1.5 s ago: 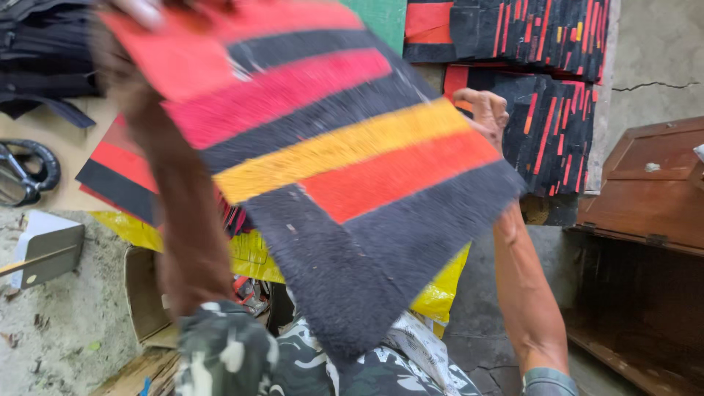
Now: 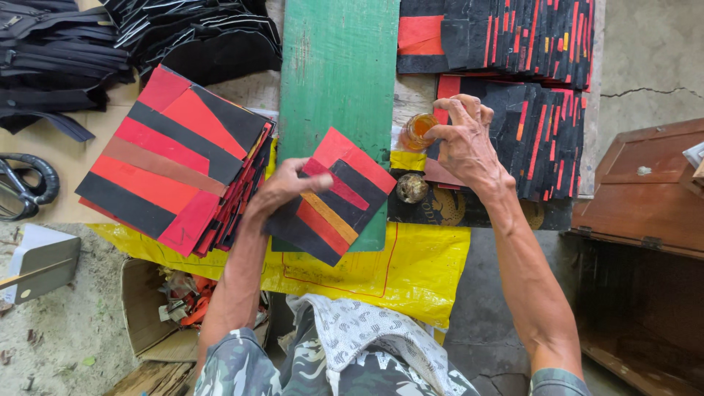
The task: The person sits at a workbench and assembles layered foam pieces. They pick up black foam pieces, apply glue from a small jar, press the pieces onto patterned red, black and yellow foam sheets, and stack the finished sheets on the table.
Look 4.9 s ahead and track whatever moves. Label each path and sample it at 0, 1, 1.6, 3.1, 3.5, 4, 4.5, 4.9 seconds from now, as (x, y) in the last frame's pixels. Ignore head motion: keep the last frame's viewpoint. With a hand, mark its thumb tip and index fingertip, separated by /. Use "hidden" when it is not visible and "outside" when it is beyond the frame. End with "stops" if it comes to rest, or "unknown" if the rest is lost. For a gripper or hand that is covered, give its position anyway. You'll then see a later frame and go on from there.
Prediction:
red and black patchwork sheet with yellow stripe: (333, 196) (388, 193) (388, 193) (389, 183) (386, 162) (364, 143) (364, 140) (382, 142)
left hand: (329, 175)/(334, 171) (364, 184)/(369, 169) (364, 183)/(369, 167) (367, 186)/(371, 162) (366, 172)/(369, 148) (341, 167)/(346, 124) (346, 163)/(350, 129) (362, 164)/(365, 124)
right hand: (449, 142)/(427, 139) (462, 161)/(472, 135) (462, 164)/(470, 133) (465, 160)/(473, 124) (454, 187)/(455, 147) (444, 146)/(430, 134) (444, 140)/(427, 143) (448, 161)/(453, 128)

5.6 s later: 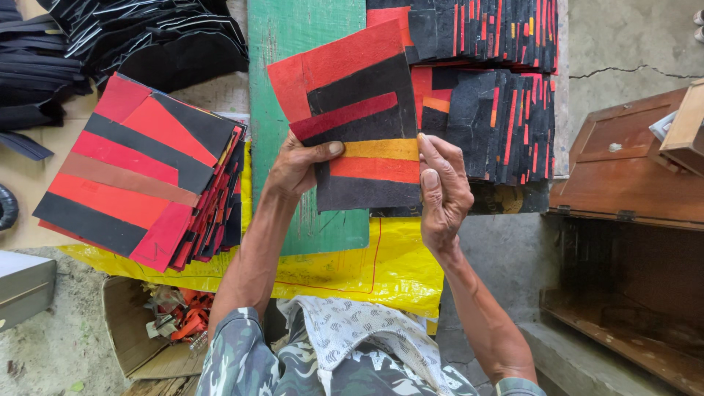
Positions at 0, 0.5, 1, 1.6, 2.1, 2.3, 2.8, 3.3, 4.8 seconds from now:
red and black patchwork sheet with yellow stripe: (354, 121) (346, 109) (339, 104) (343, 102) (368, 133) (372, 144) (385, 169) (375, 81) (409, 2)
left hand: (338, 147)/(338, 111) (335, 139)/(334, 107) (330, 133)/(329, 99) (334, 134)/(335, 100) (350, 158)/(356, 118) (353, 167)/(363, 128) (362, 184)/(380, 146) (346, 104)/(358, 73) outside
right hand: (428, 171)/(424, 141) (430, 184)/(423, 150) (415, 191)/(421, 161) (433, 209)/(412, 158) (433, 186)/(424, 135) (438, 180)/(431, 129) (468, 162)/(468, 107) (620, 140)/(654, 92) (480, 193)/(486, 165)

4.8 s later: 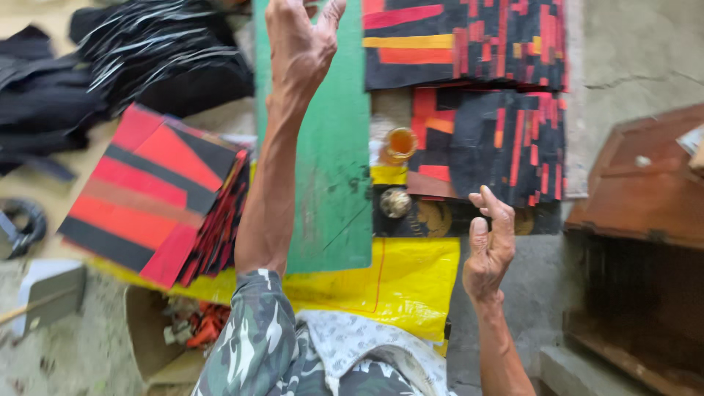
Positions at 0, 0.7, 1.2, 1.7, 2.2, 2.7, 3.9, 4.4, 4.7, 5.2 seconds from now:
curved black foam piece: hidden hidden hidden (254, 66) (328, 166) (345, 153) (366, 175) (347, 174) (310, 179) (322, 180)
left hand: (339, 8)/outside (211, 71)/(223, 52) (218, 70)/(218, 65) (231, 26)/(231, 0) (298, 118)/(283, 80) (340, 164)/(322, 144) (326, 183)/(330, 166) (301, 182)/(296, 159) (283, 196)/(284, 183) (278, 212)/(297, 193)
right hand: (479, 219)/(486, 190) (419, 223)/(420, 197) (408, 218)/(408, 192) (418, 199)/(417, 175) (427, 179)/(429, 155) (405, 166)/(412, 129) (418, 156)/(429, 126) (412, 150)/(424, 122) (423, 160)/(401, 145) (430, 158)/(411, 154)

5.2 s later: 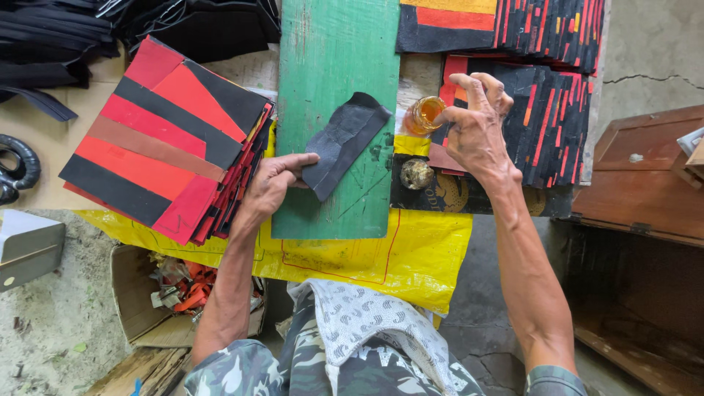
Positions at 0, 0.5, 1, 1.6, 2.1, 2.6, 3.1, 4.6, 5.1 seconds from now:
curved black foam piece: (344, 144) (335, 164) (377, 152) (407, 180) (407, 179) (407, 177) (403, 164) (404, 159) (387, 148)
left hand: (294, 174)/(315, 156) (330, 148)/(322, 137) (377, 160)/(379, 122) (414, 189)/(419, 136) (413, 186)/(416, 132) (413, 185)/(417, 133) (410, 172)/(407, 119) (412, 168)/(410, 113) (387, 160)/(385, 127)
right hand: (458, 130)/(439, 124) (456, 129)/(434, 122) (459, 119)/(440, 118) (447, 152)/(459, 119) (445, 162)/(450, 128) (448, 158)/(452, 123) (433, 176)/(433, 149) (435, 191)/(433, 146) (457, 136)/(441, 122)

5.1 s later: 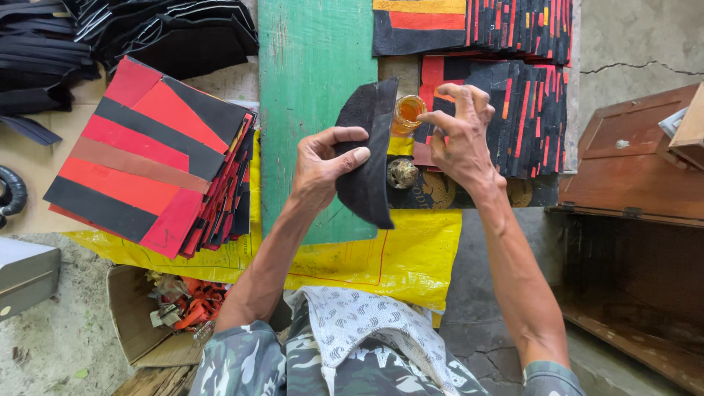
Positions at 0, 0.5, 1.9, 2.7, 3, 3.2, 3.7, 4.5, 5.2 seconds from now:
curved black foam piece: (367, 150) (369, 148) (380, 135) (376, 126) (374, 121) (371, 115) (357, 97) stops
left hand: (369, 161)/(365, 129) (374, 175)/(377, 133) (394, 171)/(387, 114) (395, 164)/(382, 103) (395, 166)/(378, 97) (394, 166)/(374, 92) (385, 150)/(357, 76) stops
right hand: (438, 133)/(420, 121) (435, 127)/(412, 124) (409, 171)/(407, 146) (418, 177)/(405, 162) (416, 180)/(403, 167) (416, 180)/(404, 168) (417, 203)/(421, 159) (409, 211)/(403, 168) (410, 210)/(401, 174)

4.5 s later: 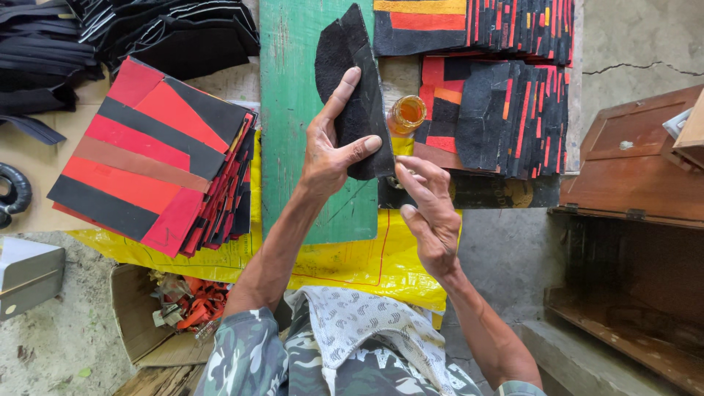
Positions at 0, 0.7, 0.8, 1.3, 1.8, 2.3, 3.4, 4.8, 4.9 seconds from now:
curved black foam piece: (355, 95) (356, 97) (356, 96) (376, 118) (402, 154) (398, 169) (399, 175) (422, 93) (428, 87)
left hand: (381, 145)/(356, 73) (381, 146)/(358, 75) (381, 146)/(358, 75) (391, 171)/(383, 95) (394, 211)/(406, 134) (347, 210)/(410, 153) (371, 177)/(379, 166) (355, 88)/(345, 79) (356, 80)/(343, 73)
right hand: (408, 211)/(402, 168) (409, 210)/(399, 174) (412, 210)/(398, 181) (422, 176)/(409, 144) (441, 155)/(438, 115) (471, 135)/(511, 67) (441, 183)/(443, 156) (475, 107)/(492, 87) (481, 100)/(501, 78)

